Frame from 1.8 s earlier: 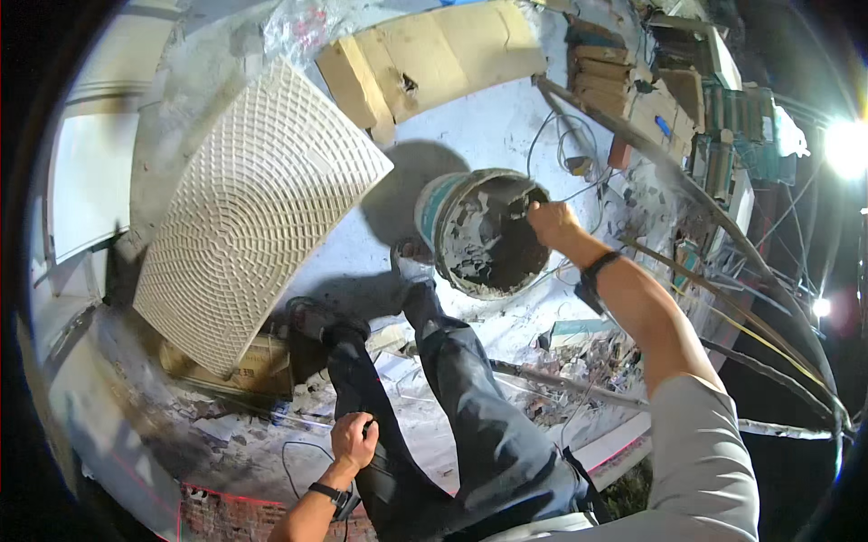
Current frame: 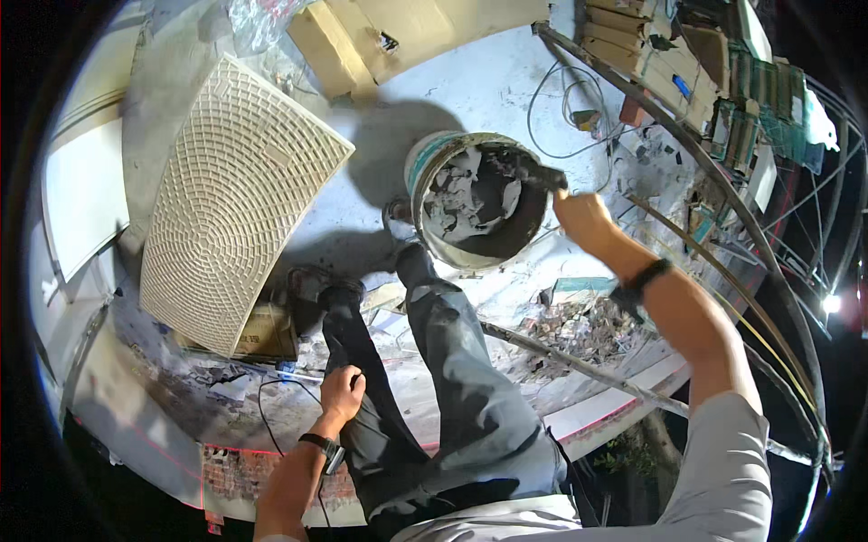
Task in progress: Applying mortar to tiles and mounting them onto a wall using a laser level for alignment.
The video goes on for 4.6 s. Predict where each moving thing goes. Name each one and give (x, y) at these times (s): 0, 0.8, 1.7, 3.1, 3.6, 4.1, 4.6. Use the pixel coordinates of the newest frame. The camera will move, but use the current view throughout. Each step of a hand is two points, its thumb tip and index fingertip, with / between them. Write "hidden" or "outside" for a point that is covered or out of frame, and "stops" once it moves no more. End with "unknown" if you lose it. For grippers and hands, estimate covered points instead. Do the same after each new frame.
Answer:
mortar trowel with red-brown handle: (532, 173) (442, 236) (484, 173) (492, 211) (454, 230) (478, 227) (235, 296)
left hand: (361, 378)/(357, 374) (350, 377)/(346, 374) (365, 384)/(362, 384) (352, 393)/(351, 390) (344, 391)/(340, 385) (295, 380)/(296, 376) (337, 415)/(326, 397)
right hand: (569, 217)/(569, 203) (453, 240)/(458, 242) (513, 208)/(511, 196) (512, 214)/(513, 213) (454, 240)/(461, 244) (476, 275)/(478, 273) (290, 357)/(288, 328)

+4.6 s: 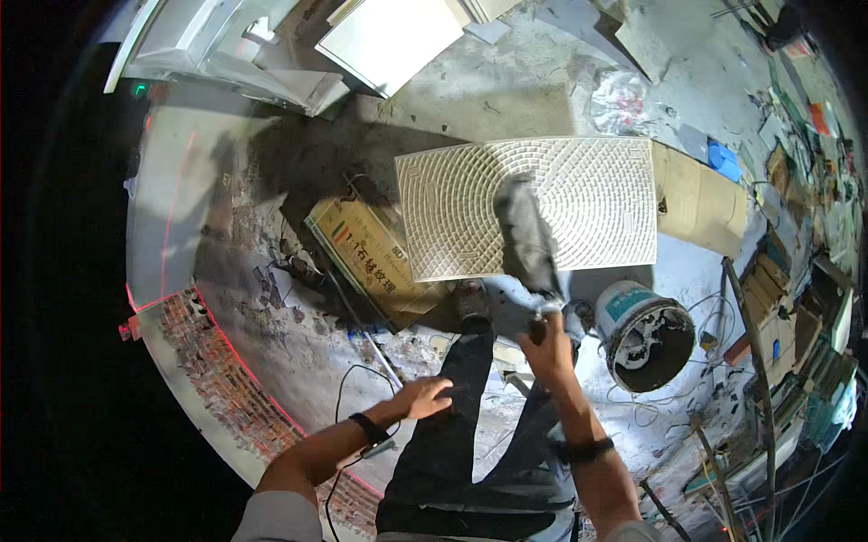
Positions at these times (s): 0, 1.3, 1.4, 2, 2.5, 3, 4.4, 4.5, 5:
mortar trowel with red-brown handle: (533, 260) (613, 371) (607, 361) (643, 357) (627, 269) (673, 365) (631, 358) (640, 362) (575, 269)
left hand: (450, 403)/(451, 383) (479, 405)/(481, 395) (482, 406)/(484, 396) (482, 406)/(482, 399) (472, 405)/(471, 399) (470, 402)/(471, 395) (430, 352)/(425, 348) (420, 341)/(418, 341) (398, 272)/(392, 268)
right hand: (527, 334)/(546, 316) (618, 376)/(620, 379) (610, 382)/(614, 379) (628, 386)/(629, 389) (598, 321)/(612, 318) (664, 419)/(672, 411) (622, 385)/(622, 385) (630, 398)/(636, 396) (552, 328)/(566, 324)

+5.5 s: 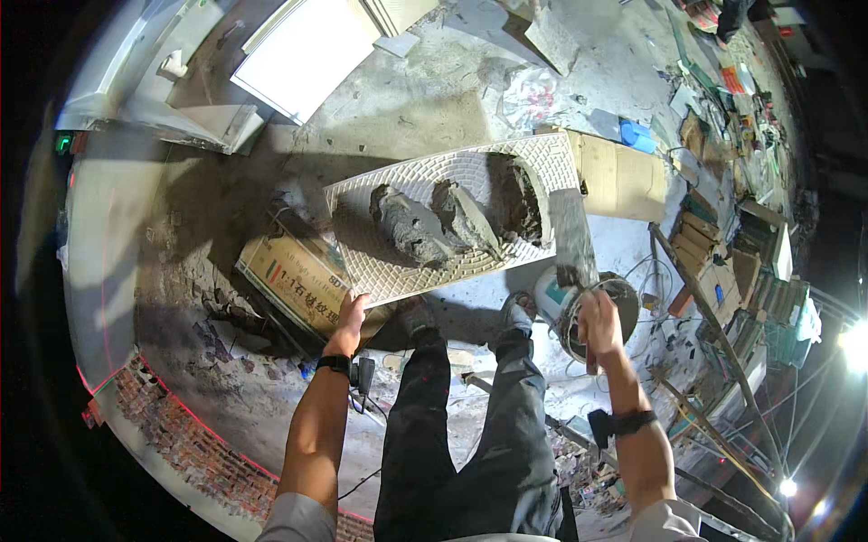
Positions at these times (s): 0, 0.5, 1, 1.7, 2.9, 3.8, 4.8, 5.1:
mortar trowel with red-brown handle: (578, 257) (443, 277) (499, 257) (422, 302) (399, 215) (516, 193) (487, 257) (553, 191)
left hand: (365, 295)/(363, 289) (354, 290)/(364, 287) stops
right hand: (588, 297)/(582, 306) (470, 298)/(465, 316) (525, 291)/(535, 282) (446, 334)/(460, 327) (418, 239)/(436, 232) (548, 226)/(560, 217) (519, 276)/(526, 283) (568, 215)/(583, 216)

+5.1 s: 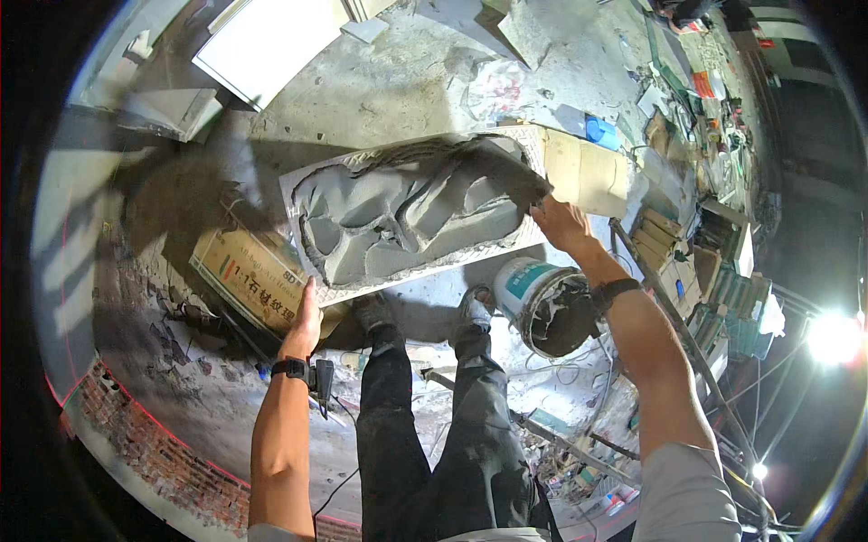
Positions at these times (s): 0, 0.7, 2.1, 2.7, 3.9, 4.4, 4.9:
mortar trowel with red-brown handle: (519, 184) (511, 237) (366, 291) (479, 252) (529, 286) (442, 313) (380, 313)
left hand: (305, 283)/(314, 286) (297, 285)/(307, 282) (295, 283)/(322, 285) (298, 290)/(312, 284) (280, 282)/(286, 291) (284, 286)/(297, 290) (286, 279)/(306, 295)
right hand: (534, 210)/(549, 211) (544, 272)/(551, 274) (394, 293)/(404, 310) (511, 279)/(525, 271) (542, 315)/(537, 321) (472, 325)/(478, 325) (414, 328)/(421, 322)

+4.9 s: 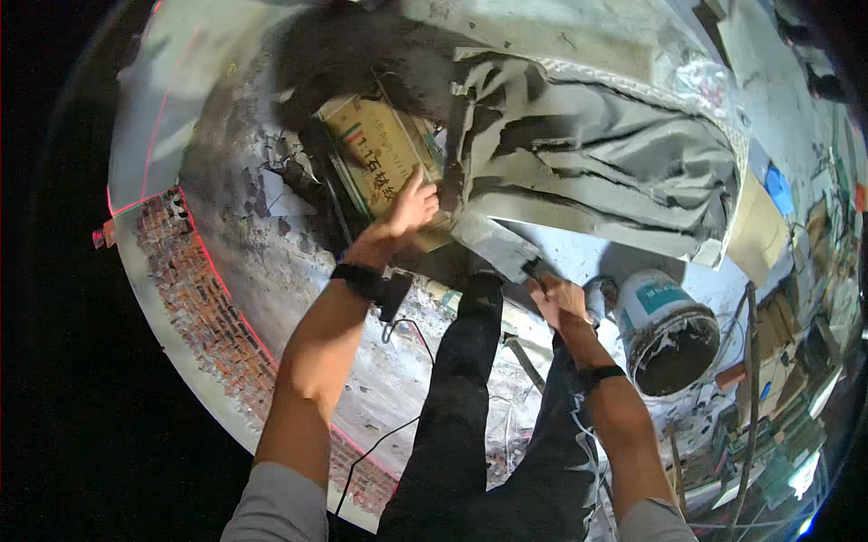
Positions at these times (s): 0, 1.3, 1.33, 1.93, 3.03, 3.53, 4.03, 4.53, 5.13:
mortar trowel with red-brown handle: (506, 252) (499, 166) (492, 165) (474, 197) (472, 128) (517, 126) (525, 151) (544, 145) (474, 99)
left hand: (420, 162)/(434, 190) (441, 223)/(462, 221) (442, 224)/(463, 222) (418, 275)/(445, 268) (438, 208)/(468, 209) (437, 217)/(467, 215) (436, 216)/(466, 215) (438, 219)/(464, 219) (433, 235)/(457, 235)
right hand: (537, 286)/(544, 284) (539, 187)/(553, 205) (530, 186)/(546, 205) (515, 231)/(529, 236) (475, 176)/(485, 169) (537, 177)/(570, 179) (563, 177)/(575, 199) (581, 189)/(576, 218) (488, 125)/(495, 140)

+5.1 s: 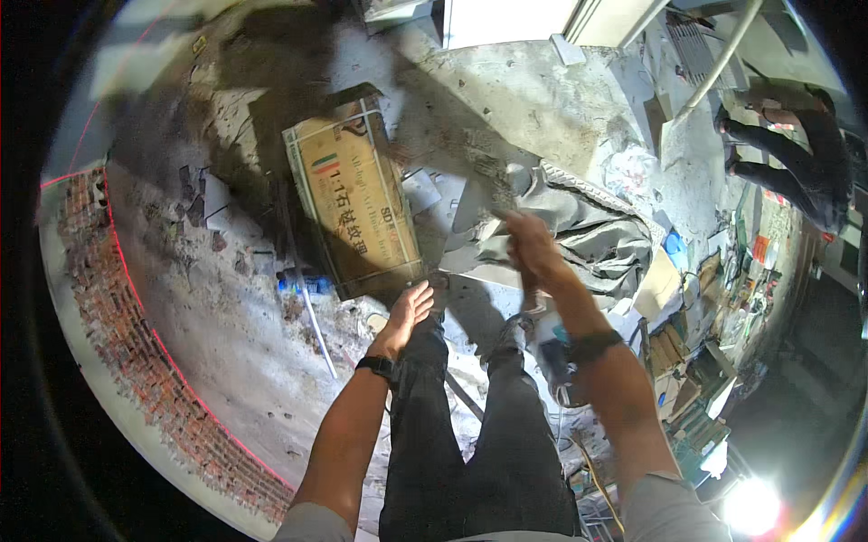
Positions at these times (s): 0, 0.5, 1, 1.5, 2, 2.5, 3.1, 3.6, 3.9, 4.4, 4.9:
mortar trowel with red-brown handle: (496, 190) (545, 262) (526, 251) (494, 298) (524, 240) (619, 270) (649, 263) (658, 250) (654, 206) (607, 208) (565, 153)
left hand: (417, 284)/(428, 283) (400, 313)/(406, 312) (397, 325)/(401, 329) (396, 326)/(402, 325) (398, 320)/(405, 320) (389, 311)/(395, 314) (437, 331)/(437, 329) (495, 354)/(489, 354) (501, 352)/(497, 349) (494, 372)/(494, 369) (491, 380)/(489, 374)
right hand: (507, 217)/(503, 225) (556, 305)/(568, 303) (533, 300)/(543, 299) (506, 339)/(514, 340) (518, 293)/(527, 290) (603, 292)/(596, 292) (654, 300)/(656, 301) (673, 278)/(673, 284) (674, 226)/(674, 232) (639, 208)/(642, 207) (594, 172)/(597, 176)

